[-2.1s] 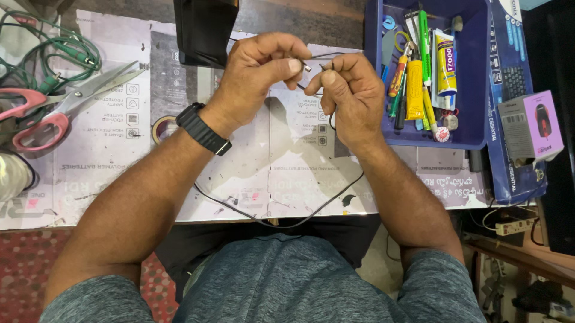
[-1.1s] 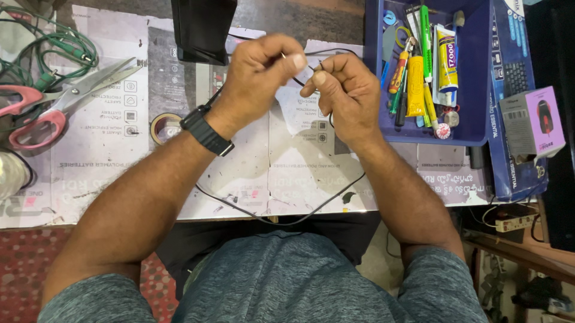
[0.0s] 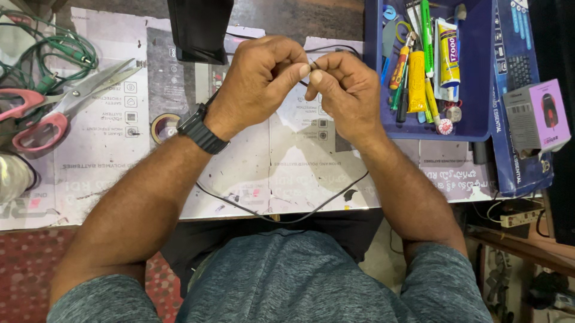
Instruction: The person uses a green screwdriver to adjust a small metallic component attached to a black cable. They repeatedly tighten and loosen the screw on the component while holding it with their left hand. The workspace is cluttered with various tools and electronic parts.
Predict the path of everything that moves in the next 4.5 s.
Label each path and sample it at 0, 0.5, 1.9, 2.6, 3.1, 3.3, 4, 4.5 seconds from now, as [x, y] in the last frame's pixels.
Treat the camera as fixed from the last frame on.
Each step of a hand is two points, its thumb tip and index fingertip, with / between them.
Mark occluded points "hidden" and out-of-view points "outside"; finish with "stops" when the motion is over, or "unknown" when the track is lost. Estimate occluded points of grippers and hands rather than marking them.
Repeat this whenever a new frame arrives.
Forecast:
left hand: [308, 68]/[303, 70] [299, 60]/[293, 64] [280, 67]/[291, 53] [288, 69]/[292, 68] [312, 70]/[301, 75] [311, 66]/[298, 71] [309, 68]/[309, 73] [314, 69]/[308, 73]
right hand: [317, 73]/[314, 70] [320, 71]/[318, 70] [298, 92]/[301, 75] [312, 81]/[311, 78] [317, 79]/[320, 78] [316, 76]/[319, 75] [319, 77]/[319, 80] [320, 76]/[321, 82]

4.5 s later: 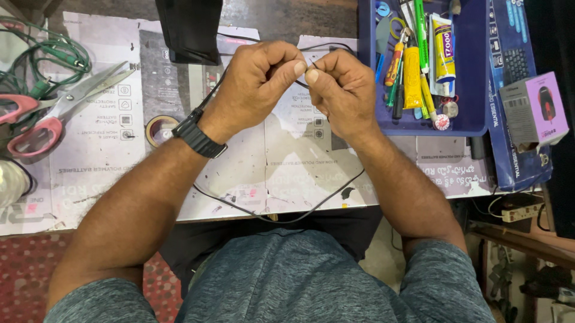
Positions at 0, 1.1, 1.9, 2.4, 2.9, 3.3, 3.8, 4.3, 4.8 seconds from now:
small metal connector plug: hidden hidden hidden [270, 73] [289, 88] [303, 67] [305, 58] [299, 56] [301, 62]
left hand: [306, 65]/[300, 70] [298, 61]/[298, 72] [298, 66]/[289, 69] [265, 48]/[269, 49] [287, 74]/[287, 59] [287, 64]/[292, 47] [298, 59]/[301, 55] [286, 52]/[291, 45] [289, 59]/[295, 55]
right hand: [313, 72]/[315, 78] [313, 71]/[314, 77] [309, 74]/[307, 80] [293, 91]/[310, 80] [290, 90]/[296, 77] [317, 65]/[318, 65] [319, 72]/[319, 61] [322, 65]/[323, 64] [316, 68]/[319, 68]

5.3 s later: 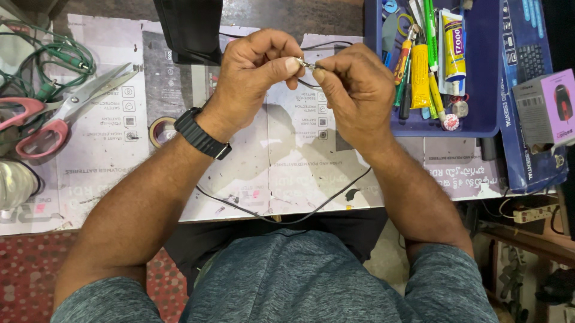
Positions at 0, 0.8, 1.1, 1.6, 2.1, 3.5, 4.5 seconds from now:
small metal connector plug: [305, 65] [307, 64] [308, 63] [306, 62] [305, 63] [300, 80] [307, 97]
left hand: [293, 61]/[298, 58] [294, 58]/[298, 55] [296, 58]/[301, 61] [293, 57]/[299, 59] [291, 55]/[299, 61] [295, 61]/[299, 71] [296, 87]/[306, 80]
right hand: [316, 71]/[322, 69] [321, 73]/[325, 65] [323, 72]/[324, 65] [323, 77]/[322, 63] [321, 76]/[320, 69] [311, 82]/[312, 82] [302, 107]/[318, 97]

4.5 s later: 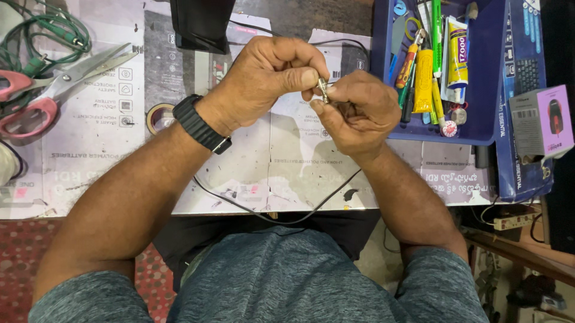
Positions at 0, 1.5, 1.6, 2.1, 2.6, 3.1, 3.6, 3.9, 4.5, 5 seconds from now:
small metal connector plug: [323, 90] [318, 50] [324, 65] [328, 70] [327, 69] [320, 62] [313, 51] [311, 50] [316, 57] [317, 59]
thin black cable: [344, 185] [348, 192] [355, 189] [358, 181] stops
green screwdriver: [405, 89] [405, 89] [405, 89] [405, 89] [408, 84] [409, 85] [412, 83] [387, 27] [400, 42] [402, 47]
left hand: [313, 78]/[324, 72] [314, 47]/[316, 50] [320, 61]/[323, 62] [325, 69]/[328, 67] [324, 68]/[327, 66] [317, 60]/[325, 56] [305, 39]/[309, 45] [300, 33]/[308, 37] [309, 50]/[320, 47] [312, 55]/[320, 51]
right hand: [316, 100]/[335, 91] [333, 93]/[332, 87] [348, 111]/[348, 103] [420, 109]/[434, 101] [410, 94]/[420, 87] [401, 98]/[407, 78] [432, 89]/[436, 65] [410, 23]/outside [400, 41]/[462, 2] [406, 44]/[466, 6]

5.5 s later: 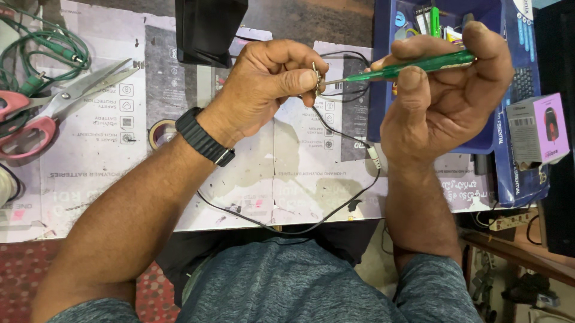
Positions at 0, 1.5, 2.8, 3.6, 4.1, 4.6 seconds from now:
small metal connector plug: [318, 79] [320, 80] [324, 72] [324, 71] [322, 69] [322, 66]
green screwdriver: [404, 69] [411, 74] [412, 88] [400, 91] [396, 87] [397, 82]
left hand: [311, 78]/[320, 70] [312, 82]/[323, 69] [315, 78]/[323, 61] [319, 78]/[324, 63] [316, 74]/[320, 63] [315, 68]/[322, 55]
right hand: [411, 69]/[476, 35] [446, 76]/[498, 43] [432, 100]/[484, 82] [399, 99]/[458, 89] [394, 99]/[447, 82] [410, 89]/[459, 70]

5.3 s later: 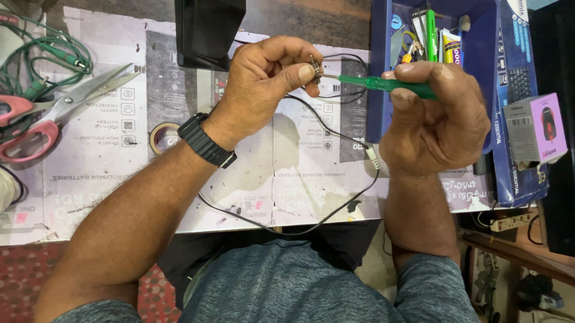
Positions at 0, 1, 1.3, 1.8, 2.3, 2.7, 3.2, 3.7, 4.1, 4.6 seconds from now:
green screwdriver: [385, 84] [376, 85] [372, 85] [376, 81] [382, 80] [392, 81] [389, 80] [387, 79] [386, 80] [389, 86]
left hand: [310, 71]/[318, 61] [310, 73]/[316, 63] [309, 73]/[316, 66] [310, 68]/[322, 49] [307, 61]/[316, 56] [307, 68]/[316, 59] [310, 74]/[318, 65] stops
right hand: [402, 93]/[444, 74] [388, 85]/[421, 68] [381, 95]/[408, 70] [384, 89]/[438, 70] [395, 93]/[447, 76] [416, 86]/[474, 77] [410, 85]/[466, 72] [412, 84]/[459, 68] [411, 85]/[454, 68] [417, 91]/[464, 74]

